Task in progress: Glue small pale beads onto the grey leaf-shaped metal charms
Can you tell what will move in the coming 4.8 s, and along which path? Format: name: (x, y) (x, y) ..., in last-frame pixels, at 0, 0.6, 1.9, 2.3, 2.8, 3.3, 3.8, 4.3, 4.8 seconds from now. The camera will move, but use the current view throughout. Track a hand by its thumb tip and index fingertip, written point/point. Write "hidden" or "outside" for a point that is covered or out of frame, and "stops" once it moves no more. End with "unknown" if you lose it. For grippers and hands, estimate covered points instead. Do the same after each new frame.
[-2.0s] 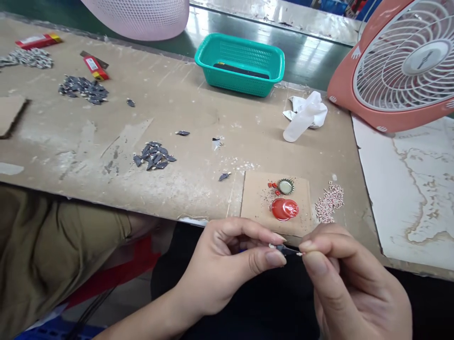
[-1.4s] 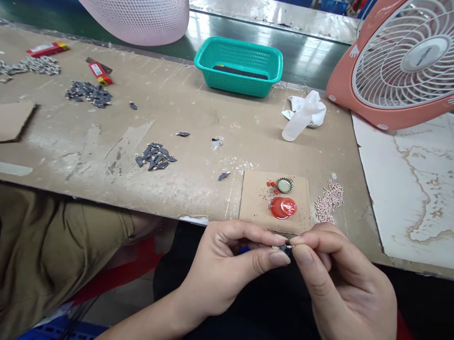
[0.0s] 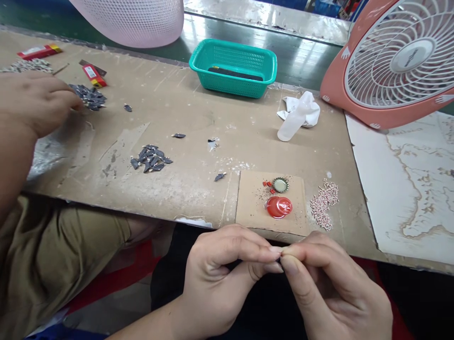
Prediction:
small pale bead: hidden hidden hidden hidden hidden (308, 258) (300, 229) (294, 209) (291, 208)
right hand: (283, 258)/(281, 265) (285, 272)/(284, 270) (341, 197)/(334, 199) (359, 203)/(350, 202) (321, 266)/(317, 266) (310, 258)/(307, 260) (302, 251)/(300, 259) (302, 209)/(300, 217) (296, 212)/(296, 215)

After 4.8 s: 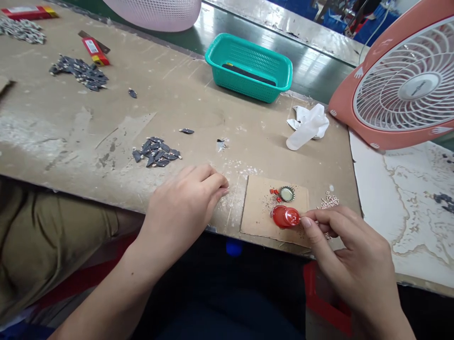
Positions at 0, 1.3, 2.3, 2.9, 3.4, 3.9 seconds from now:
grey leaf-shaped charm: hidden (259, 226) (308, 268) (303, 263) (299, 268) (306, 269)
small pale bead: (299, 218) (323, 230) (308, 264) (303, 258) hidden hidden
left hand: (221, 187)/(220, 191) (257, 222)/(259, 222) (309, 272)/(319, 269) (306, 268)/(315, 266) (301, 268)/(313, 277) (310, 269)/(328, 280)
right hand: (305, 223)/(303, 225) (326, 227)/(321, 233) (310, 262)/(310, 268) (306, 260)/(306, 268) (302, 265)/(300, 276) (307, 265)/(307, 269)

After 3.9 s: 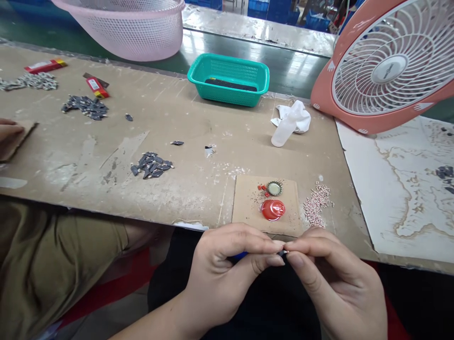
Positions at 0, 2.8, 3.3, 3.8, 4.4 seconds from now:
grey leaf-shaped charm: (283, 254) (175, 152) stops
bunch of grey charms: (445, 176) (423, 220) (350, 235) (198, 266) (214, 175)
left hand: (286, 254)/(296, 259) (400, 246)/(404, 254) unknown
right hand: (288, 252)/(286, 255) (408, 209)/(411, 205) (373, 277)/(369, 268) (363, 220)/(357, 210) (334, 205)/(335, 207)

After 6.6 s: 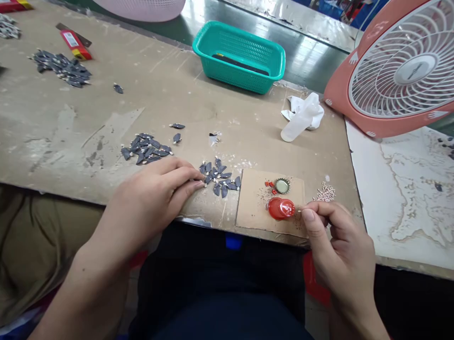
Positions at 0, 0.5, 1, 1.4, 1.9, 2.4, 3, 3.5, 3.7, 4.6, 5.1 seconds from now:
grey leaf-shaped charm: hidden hidden hidden hidden (274, 243) (299, 262) (301, 264) (303, 262) (302, 261) (297, 257) (294, 271)
small pale bead: (299, 211) (296, 209) (295, 211) (296, 211) (325, 236) (309, 264) (305, 263) (304, 260) (304, 259) hidden hidden
left hand: (199, 181)/(201, 181) (196, 178)/(198, 176) (198, 181)/(199, 178) (196, 182)/(200, 180) (275, 241)/(273, 241) (304, 263)/(301, 259) (307, 265)/(303, 262) (307, 265)/(302, 260) (307, 264)/(301, 259) (300, 258)/(308, 261) (294, 265)/(297, 281)
right hand: (305, 211)/(302, 216) (299, 211)/(300, 216) (298, 213)/(299, 216) (300, 214)/(300, 217) (329, 230)/(320, 237) (313, 260)/(310, 271) (309, 263)/(309, 271) (309, 262)/(308, 269) (308, 260)/(307, 266) (301, 257)/(301, 266) (300, 270)/(303, 273)

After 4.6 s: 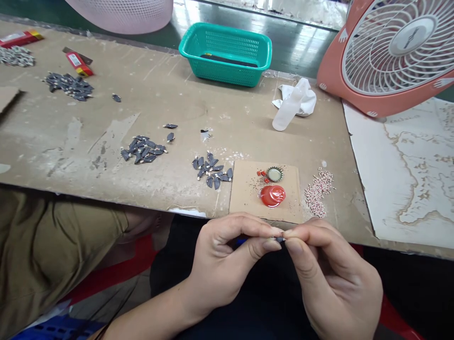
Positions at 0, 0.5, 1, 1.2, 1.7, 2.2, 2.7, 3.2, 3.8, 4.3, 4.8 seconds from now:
grey leaf-shaped charm: (280, 239) (276, 252) (283, 268) (282, 268) (279, 253) hidden hidden hidden hidden hidden hidden
small pale bead: hidden hidden hidden hidden hidden hidden (348, 218) hidden hidden (278, 244) (298, 203)
left hand: (283, 240)/(286, 240) (277, 247)/(279, 261) (284, 261)/(293, 270) (284, 263)/(292, 271) (279, 249)/(287, 261) unknown
right hand: (287, 239)/(284, 247) (285, 252)/(282, 252) (296, 266)/(294, 272) (296, 263)/(291, 273) (291, 254)/(287, 259) (334, 188)/(331, 186) (350, 211)/(339, 215) (302, 242)/(296, 241) (288, 254)/(281, 252) (284, 241)/(283, 249) (302, 204)/(300, 204)

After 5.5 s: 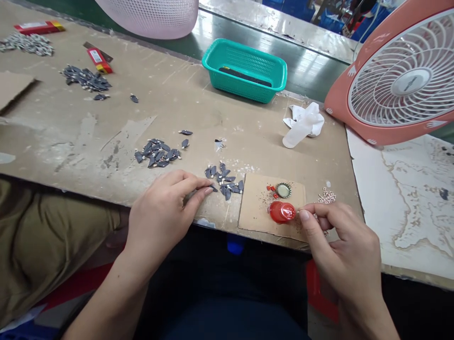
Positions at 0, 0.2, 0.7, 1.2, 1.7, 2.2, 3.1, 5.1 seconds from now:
grey leaf-shaped charm: hidden hidden hidden hidden (216, 193) (248, 219) (291, 255) hidden
small pale bead: (297, 212) (296, 212) (296, 209) (294, 209) (314, 211) (295, 213) (295, 256) hidden
left hand: (205, 187)/(208, 186) (207, 185)/(208, 183) (207, 193)/(212, 190) (208, 192)/(213, 183) (216, 197)/(220, 191) (247, 217)/(246, 215) (292, 265)/(299, 257) unknown
right hand: (303, 213)/(301, 218) (302, 214)/(300, 217) (302, 211)/(300, 215) (300, 210)/(299, 215) (317, 214)/(316, 213) (302, 216)/(301, 221) (299, 255)/(297, 260) (337, 212)/(332, 207)

